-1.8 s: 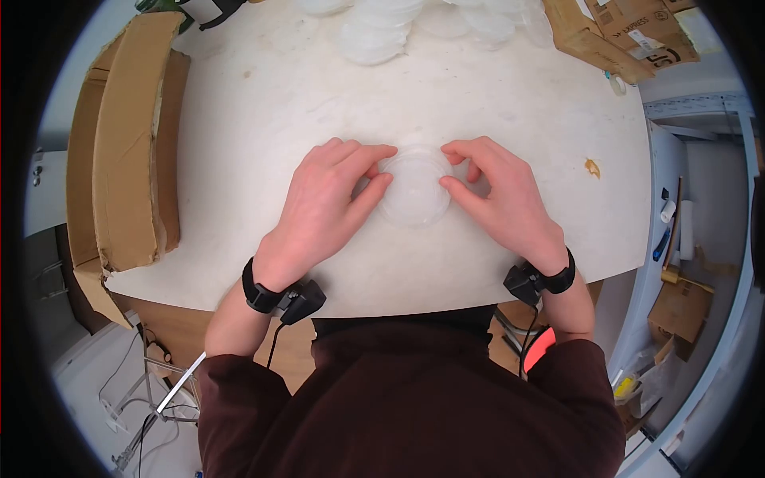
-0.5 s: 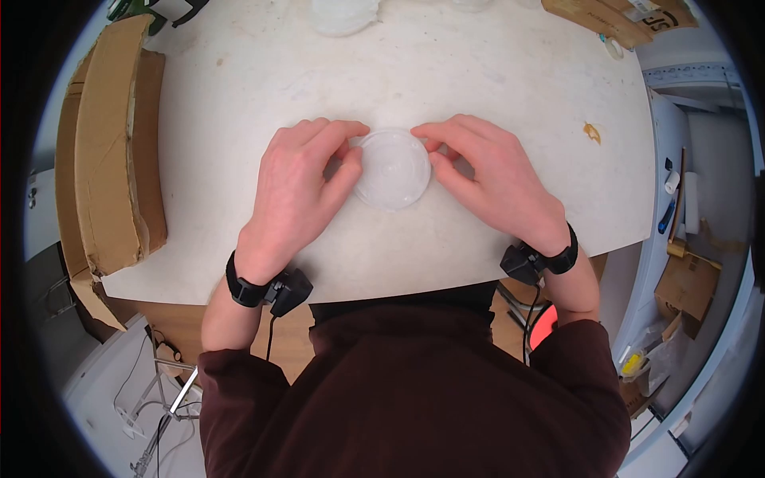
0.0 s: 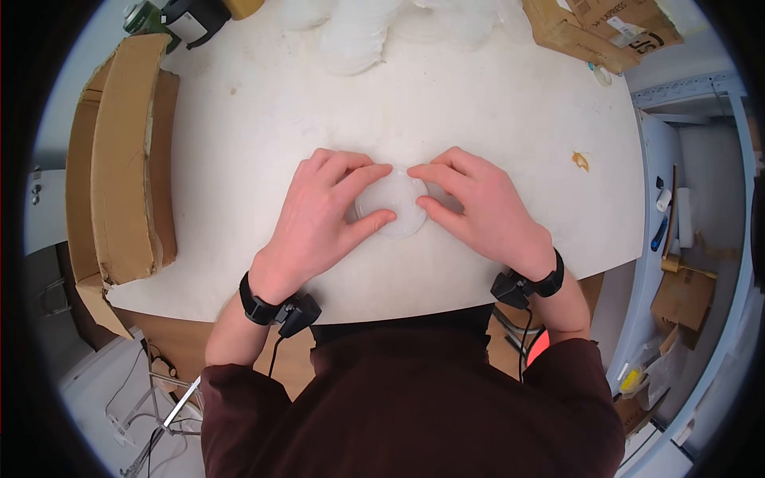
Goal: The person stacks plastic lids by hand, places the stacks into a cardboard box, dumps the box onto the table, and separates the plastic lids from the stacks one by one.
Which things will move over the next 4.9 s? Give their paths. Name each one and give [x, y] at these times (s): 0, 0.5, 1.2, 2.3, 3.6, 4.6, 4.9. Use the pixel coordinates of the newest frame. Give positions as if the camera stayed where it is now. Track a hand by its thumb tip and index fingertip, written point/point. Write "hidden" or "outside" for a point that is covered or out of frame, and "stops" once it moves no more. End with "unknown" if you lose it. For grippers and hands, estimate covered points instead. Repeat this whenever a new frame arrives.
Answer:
translucent round plastic lid: hidden [463, 36] [401, 203] [388, 208] [392, 214] hidden hidden
translucent round plastic lid: hidden hidden hidden hidden [404, 37] [406, 213] [394, 213]
left hand: [378, 213]/[383, 173] [382, 213]/[379, 175] [329, 168]/[344, 154] [361, 197]/[349, 189] [367, 211]/[379, 177] [364, 204]/[375, 178] [354, 186]/[375, 172]
right hand: [426, 201]/[419, 178] [487, 47]/[486, 34] [452, 225]/[445, 226] [439, 216]/[431, 205] [431, 47]/[426, 40] [424, 186]/[423, 165] [422, 203]/[421, 176]

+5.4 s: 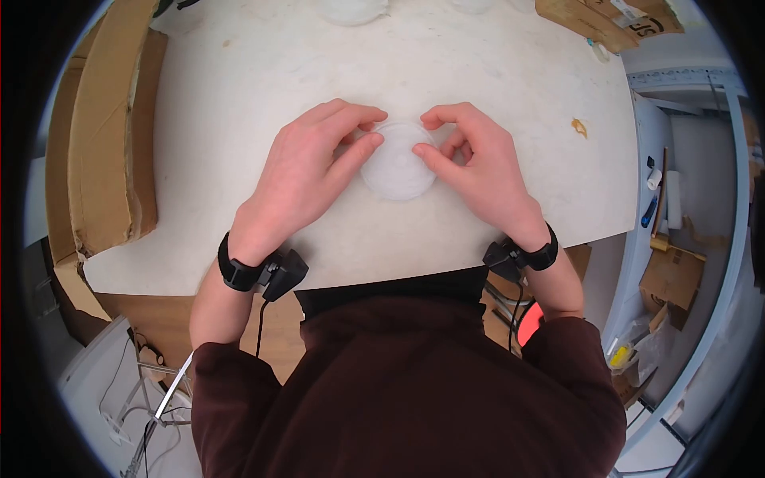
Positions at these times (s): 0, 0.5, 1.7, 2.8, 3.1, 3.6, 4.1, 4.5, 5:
translucent round plastic lid: hidden hidden [372, 98] [407, 157] [394, 164] [386, 166] [397, 159] stops
left hand: [366, 138]/[376, 121] [369, 143]/[378, 122] [333, 88]/[336, 55] [375, 137]/[377, 125] [373, 133]/[376, 124] [385, 129]/[368, 106] [373, 137]/[374, 108] [378, 140]/[380, 119] [383, 145]/[389, 121]
right hand: [423, 151]/[428, 124] [435, 132]/[438, 110] [443, 108]/[426, 94] [434, 156]/[423, 125] [430, 165]/[412, 132] [415, 162]/[427, 155] [427, 147]/[447, 155] [429, 152]/[452, 156] [425, 144]/[440, 141]

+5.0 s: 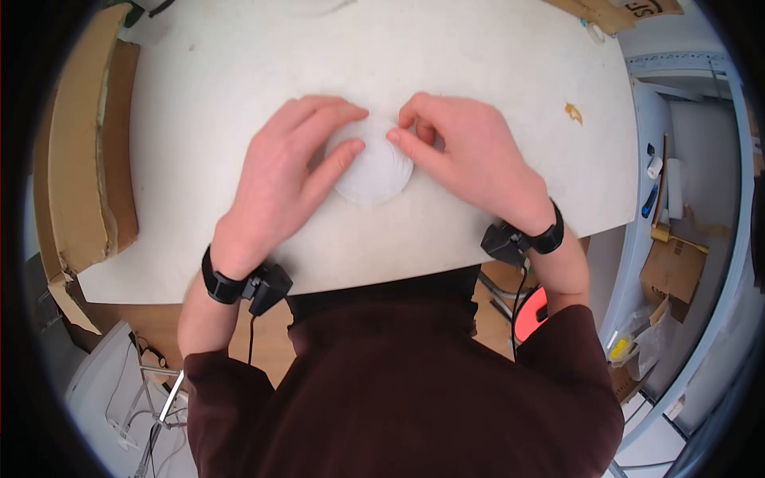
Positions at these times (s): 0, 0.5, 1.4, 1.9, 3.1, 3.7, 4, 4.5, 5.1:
translucent round plastic lid: hidden hidden [385, 83] [373, 160] [371, 166] [366, 167] stops
left hand: [351, 142]/[355, 115] [351, 157]/[356, 126] [331, 127]/[320, 58] [336, 138]/[350, 110] [333, 156]/[347, 127] [306, 185]/[329, 168] [311, 191]/[325, 170] [321, 197]/[327, 169] [321, 196]/[325, 169]
right hand: [398, 137]/[417, 133] outside [464, 108]/[470, 99] [425, 160]/[414, 131] [411, 162]/[404, 131] [406, 168]/[395, 128] [389, 74]/[392, 49] outside [414, 4]/[417, 12]

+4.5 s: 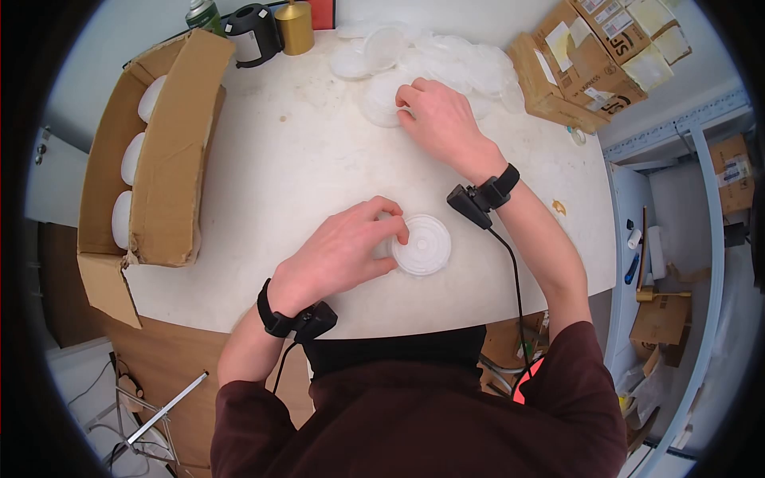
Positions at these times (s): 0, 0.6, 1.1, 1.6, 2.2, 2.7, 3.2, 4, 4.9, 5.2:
translucent round plastic lid: [387, 98] [442, 123] [433, 229] [424, 242] [418, 244] [415, 243] [413, 243] [404, 247] [406, 253] [406, 253]
translucent round plastic lid: hidden hidden hidden hidden hidden hidden hidden hidden [443, 72] [460, 86]
left hand: [386, 261]/[395, 242] [391, 260]/[396, 241] [402, 220]/[407, 205] [407, 218]/[402, 212] [406, 218]/[406, 212] [418, 218]/[421, 210] [414, 217]/[413, 211] [413, 219]/[412, 211] [416, 230]/[419, 217] [409, 259]/[423, 225]
right hand: [406, 109]/[406, 104] [465, 143]/[466, 148] [472, 227]/[463, 223] [458, 259]/[450, 228] [440, 286]/[429, 273] [445, 270]/[440, 244] [442, 266]/[438, 242] [434, 264]/[432, 240] [464, 97]/[468, 91] [491, 103]/[493, 98]

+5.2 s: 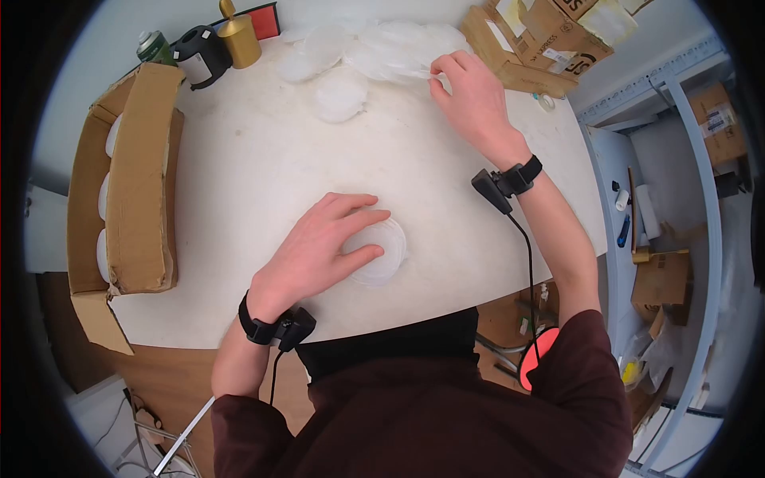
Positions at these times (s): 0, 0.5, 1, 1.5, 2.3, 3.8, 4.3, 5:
translucent round plastic lid: [404, 68] [447, 199] [445, 230] [424, 241] [417, 240] [377, 245] stops
left hand: [371, 252]/[382, 215] [356, 269]/[379, 215] [371, 224]/[376, 207] [383, 222]/[384, 208] [384, 230]/[386, 207] [358, 221]/[364, 211] stops
right hand: [439, 80]/[440, 74] [469, 212]/[471, 207] [468, 240]/[463, 234] [450, 247]/[440, 236] [445, 252]/[437, 245] [403, 274]/[402, 262] [420, 111]/[420, 101] [416, 95]/[417, 92]

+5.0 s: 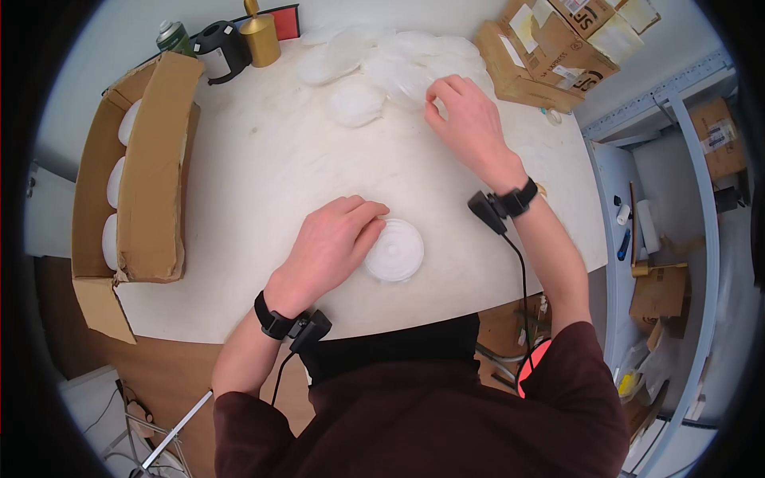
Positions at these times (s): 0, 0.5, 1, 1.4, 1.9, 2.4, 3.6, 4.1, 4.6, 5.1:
translucent round plastic lid: [408, 87] [404, 231] [404, 228] [404, 243] [403, 257] [403, 244] [389, 247] [388, 253] stops
translucent round plastic lid: hidden hidden hidden hidden hidden hidden hidden hidden [398, 83] [385, 210]
left hand: [377, 223]/[381, 216] [378, 210]/[382, 197] [380, 206]/[388, 197] [384, 215]/[392, 207] [388, 228]/[397, 221] [384, 223]/[381, 214] [392, 216]/[388, 212] [387, 219]/[386, 211] [386, 215]/[385, 211] [349, 172]/[361, 167]
right hand: [435, 105]/[436, 102] [431, 263]/[428, 257] [430, 281]/[449, 230] [419, 287]/[424, 246] [426, 285]/[425, 262] [432, 270]/[436, 240] [413, 282]/[408, 258] [440, 219]/[439, 200] [406, 108]/[409, 104] [426, 232]/[423, 232]

